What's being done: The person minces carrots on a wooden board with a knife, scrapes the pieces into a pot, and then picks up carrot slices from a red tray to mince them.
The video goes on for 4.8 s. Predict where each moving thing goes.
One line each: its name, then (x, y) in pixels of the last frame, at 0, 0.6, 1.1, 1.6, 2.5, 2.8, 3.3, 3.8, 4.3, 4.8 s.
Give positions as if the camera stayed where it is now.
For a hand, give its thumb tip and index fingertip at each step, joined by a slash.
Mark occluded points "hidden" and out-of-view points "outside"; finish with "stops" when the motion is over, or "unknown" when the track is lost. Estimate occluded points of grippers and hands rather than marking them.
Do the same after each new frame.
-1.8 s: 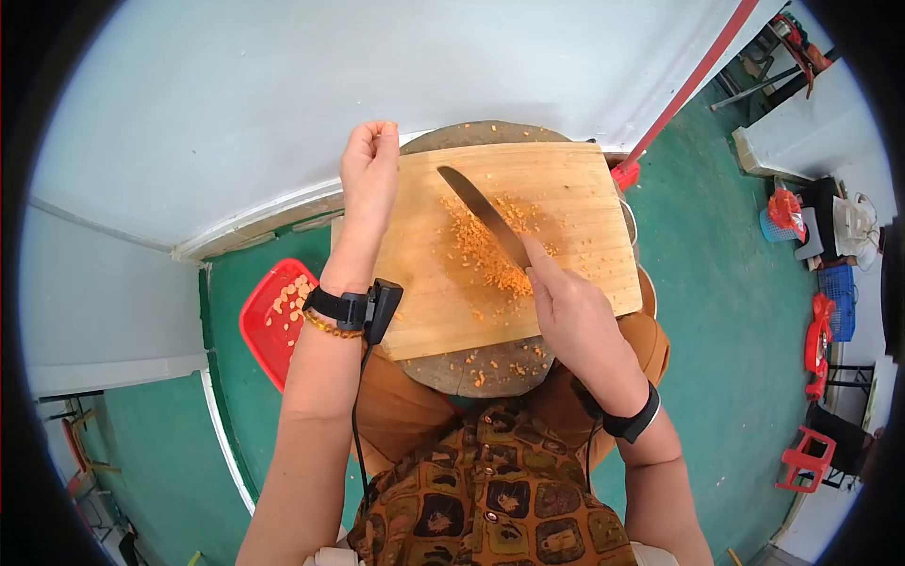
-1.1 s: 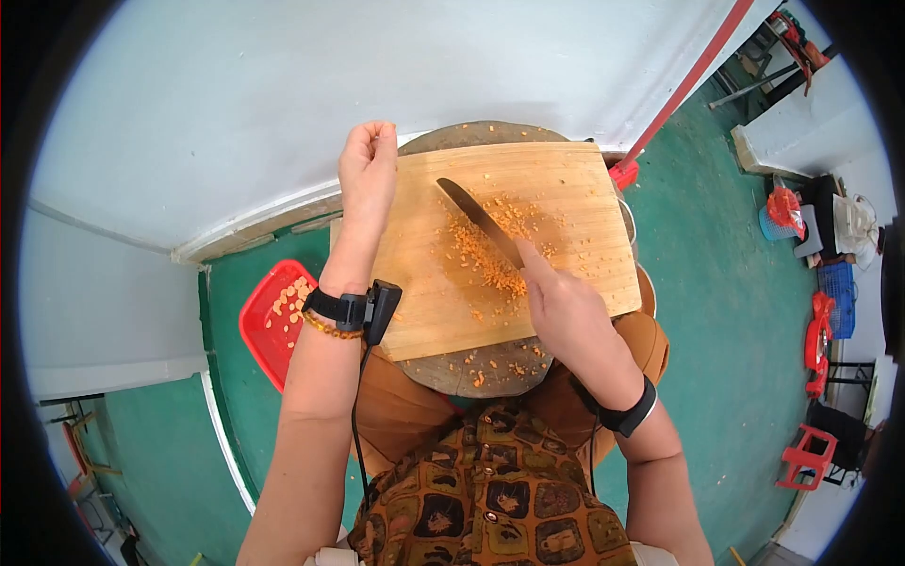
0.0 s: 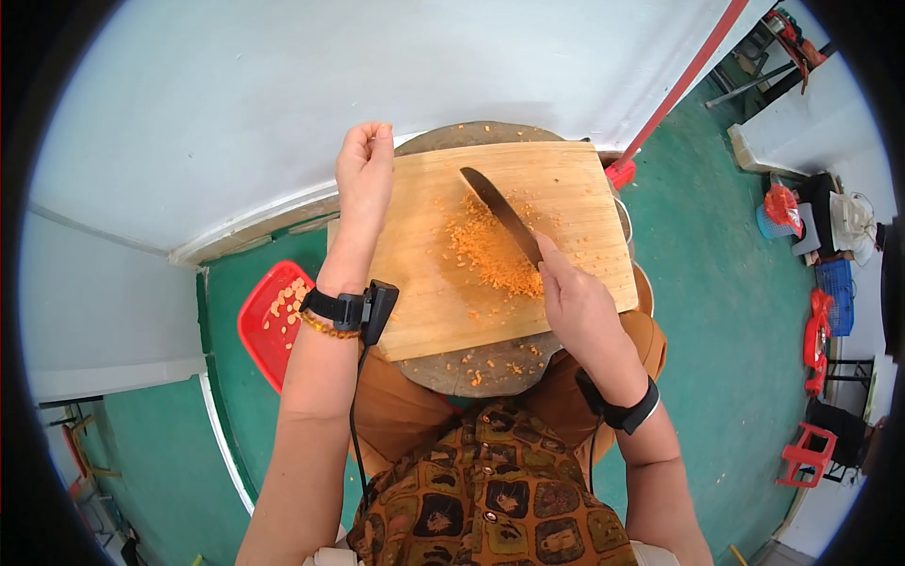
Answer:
black kitchen knife: (513, 224) (559, 212) (521, 213) (498, 220) (513, 250) (483, 304) (519, 234) (505, 228) (489, 229) (471, 235)
right hand: (551, 272)/(548, 238) (588, 262)/(590, 225) (559, 262)/(556, 225) (545, 259)/(543, 236) (570, 283)/(579, 280) (542, 326)/(548, 320) (563, 280)/(573, 282) (544, 276)/(557, 279) (526, 267)/(540, 272) (509, 272)/(523, 278)

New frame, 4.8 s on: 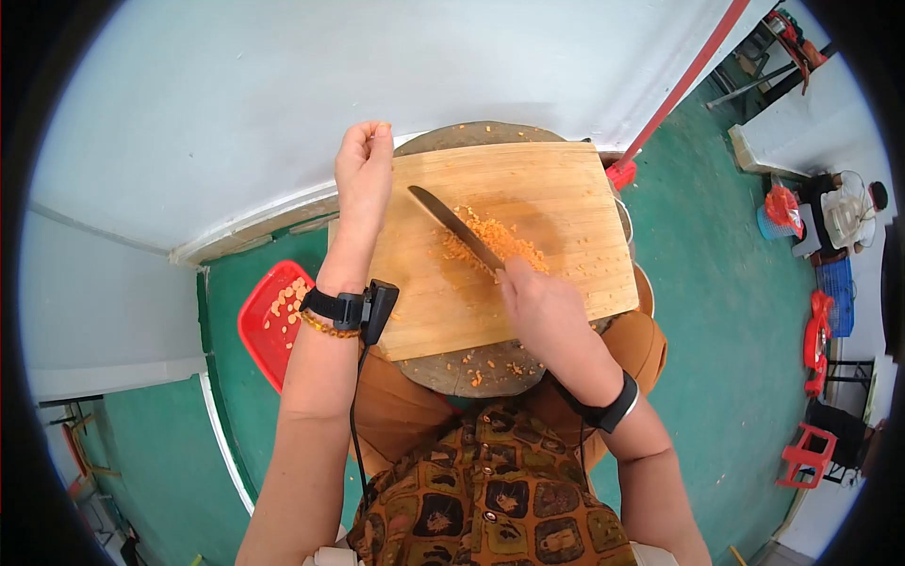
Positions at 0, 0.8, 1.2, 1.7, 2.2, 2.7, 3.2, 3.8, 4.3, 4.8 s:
black kitchen knife: (470, 238) (499, 226) (504, 222) (510, 226) (523, 229) (535, 219) (548, 220) (591, 272) (503, 222) (486, 237)
pile of minced carrot: (492, 242) (492, 242) (492, 242) (492, 242) (492, 242) (492, 242) (492, 242) (492, 242) (450, 247) (460, 248)
right hand: (507, 275)/(521, 280) (529, 267)/(543, 274) (538, 262)/(552, 270) (545, 265)/(559, 275) (553, 269)/(566, 278) (562, 269)/(574, 280) (574, 269)/(583, 281) (589, 316)/(580, 315) (523, 278)/(524, 245) (511, 296)/(518, 252)

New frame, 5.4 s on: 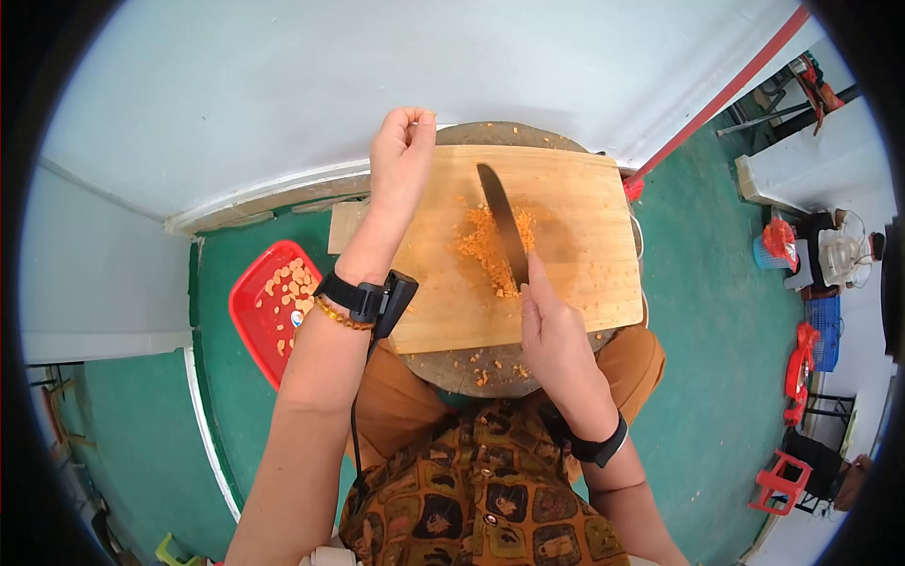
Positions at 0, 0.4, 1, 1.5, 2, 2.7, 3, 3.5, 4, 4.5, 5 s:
black kitchen knife: (509, 233) (503, 227) (513, 230) (526, 225) (533, 221) (529, 227) (505, 226) (482, 239) (506, 240) (519, 237) (511, 234)
right hand: (528, 301)/(537, 255) (522, 303)/(531, 256) (532, 295)/(544, 250) (539, 291)/(550, 248) (546, 291)/(557, 247) (544, 287)/(556, 244) (522, 294)/(533, 245) (506, 308)/(515, 259) (527, 307)/(537, 263) (537, 304)/(550, 258) (528, 302)/(539, 258)

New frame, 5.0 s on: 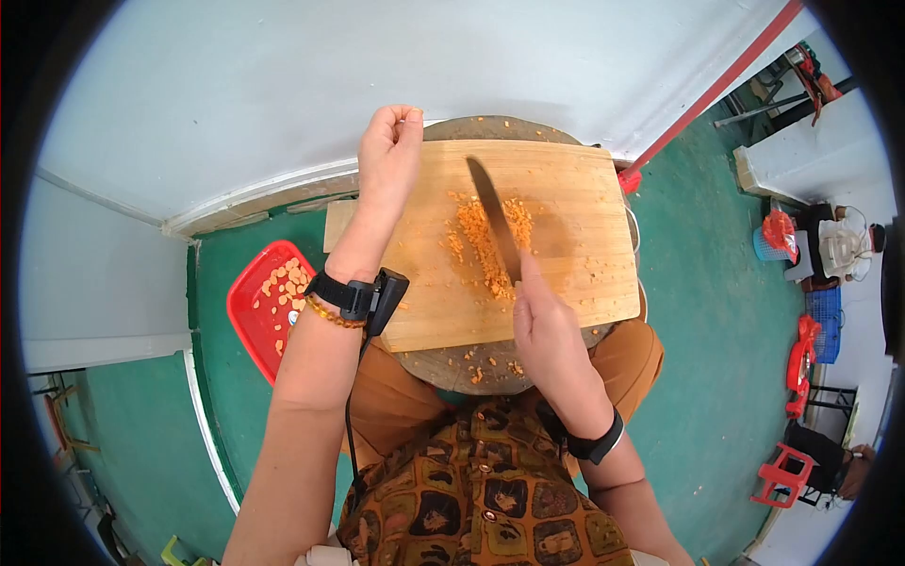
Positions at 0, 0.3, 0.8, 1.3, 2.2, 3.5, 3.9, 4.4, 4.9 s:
black kitchen knife: (501, 229) (504, 232) (507, 230) (516, 229) (530, 228) (559, 231) (562, 261) (561, 267) (602, 253)
left hand: (418, 112)/(417, 117) (419, 111)/(419, 118) (419, 112)/(420, 120) (419, 112)/(420, 120) (419, 113)/(421, 121) (557, 295)/(558, 247) (554, 281)/(553, 243) (541, 219)/(542, 193) (528, 211)/(525, 202)
right hand: (519, 298)/(530, 252) (526, 299)/(537, 253) (528, 296)/(540, 251) (535, 292)/(546, 248) (550, 289)/(559, 249) (588, 287)/(569, 258) (592, 310)/(575, 279) (595, 315)/(581, 281) (623, 288)/(617, 270)

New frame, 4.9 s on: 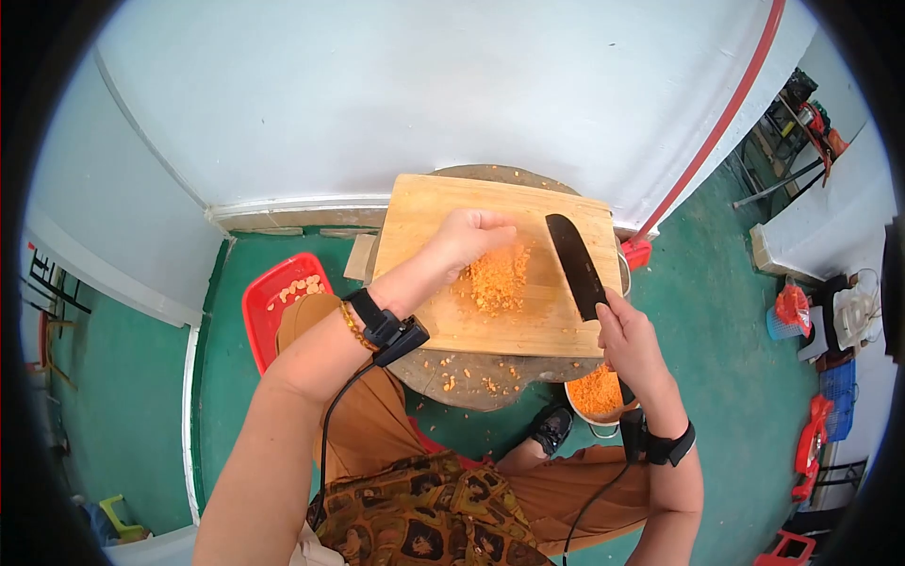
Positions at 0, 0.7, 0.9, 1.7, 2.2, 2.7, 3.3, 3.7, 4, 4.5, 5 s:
black kitchen knife: (581, 276) (532, 214) (488, 214) (532, 253) (392, 312) (488, 287) (502, 273) (488, 265) (479, 268) stops
pile of minced carrot: (496, 277) (496, 277) (496, 277) (482, 281) (477, 279) (491, 273) (457, 263) stops
left hand: (514, 230)/(516, 227) (454, 197)/(457, 186) (444, 194)/(449, 183) (495, 225)/(502, 211) (384, 151)/(389, 140) (401, 159)/(409, 150) (409, 166)/(420, 158) stops
right hand: (600, 309)/(597, 296) (560, 248)/(566, 238) (523, 245)/(524, 230) (557, 294)/(558, 272) (416, 353)/(413, 331) (510, 330)/(507, 315) (532, 319)/(533, 312) (525, 311)/(529, 310) (514, 313)/(520, 308) (510, 313)/(515, 308) (513, 316)/(521, 315)

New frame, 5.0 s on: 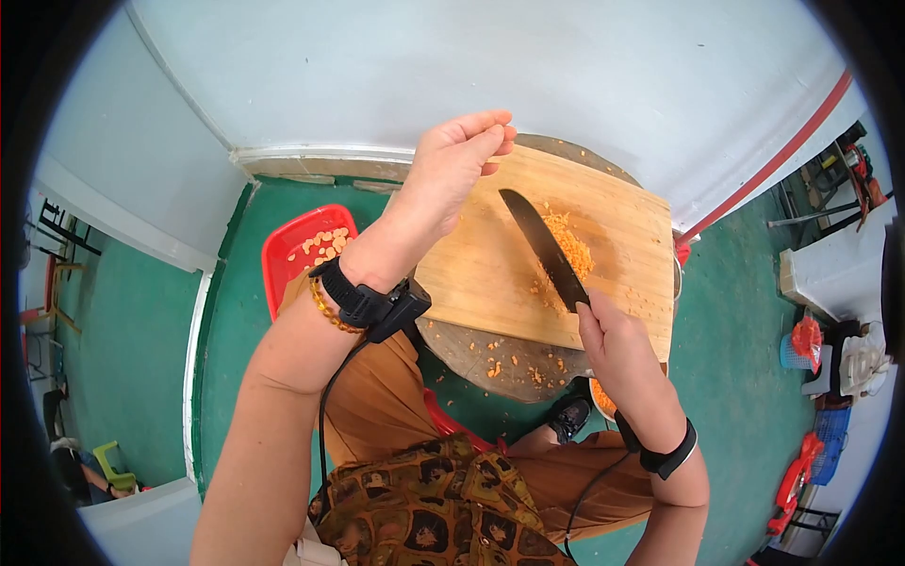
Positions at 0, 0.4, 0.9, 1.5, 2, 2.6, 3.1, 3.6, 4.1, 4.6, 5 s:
black kitchen knife: (552, 258) (557, 264) (565, 263) (545, 274) (560, 269) (571, 264) (573, 271) (567, 269) stops
right hand: (583, 311)/(590, 311) (589, 316)/(591, 311) (592, 316)/(598, 317) (580, 327)/(588, 330) (591, 321)/(596, 321) (602, 321)/(603, 316) (603, 324)/(605, 324) (597, 323)/(601, 325) stops

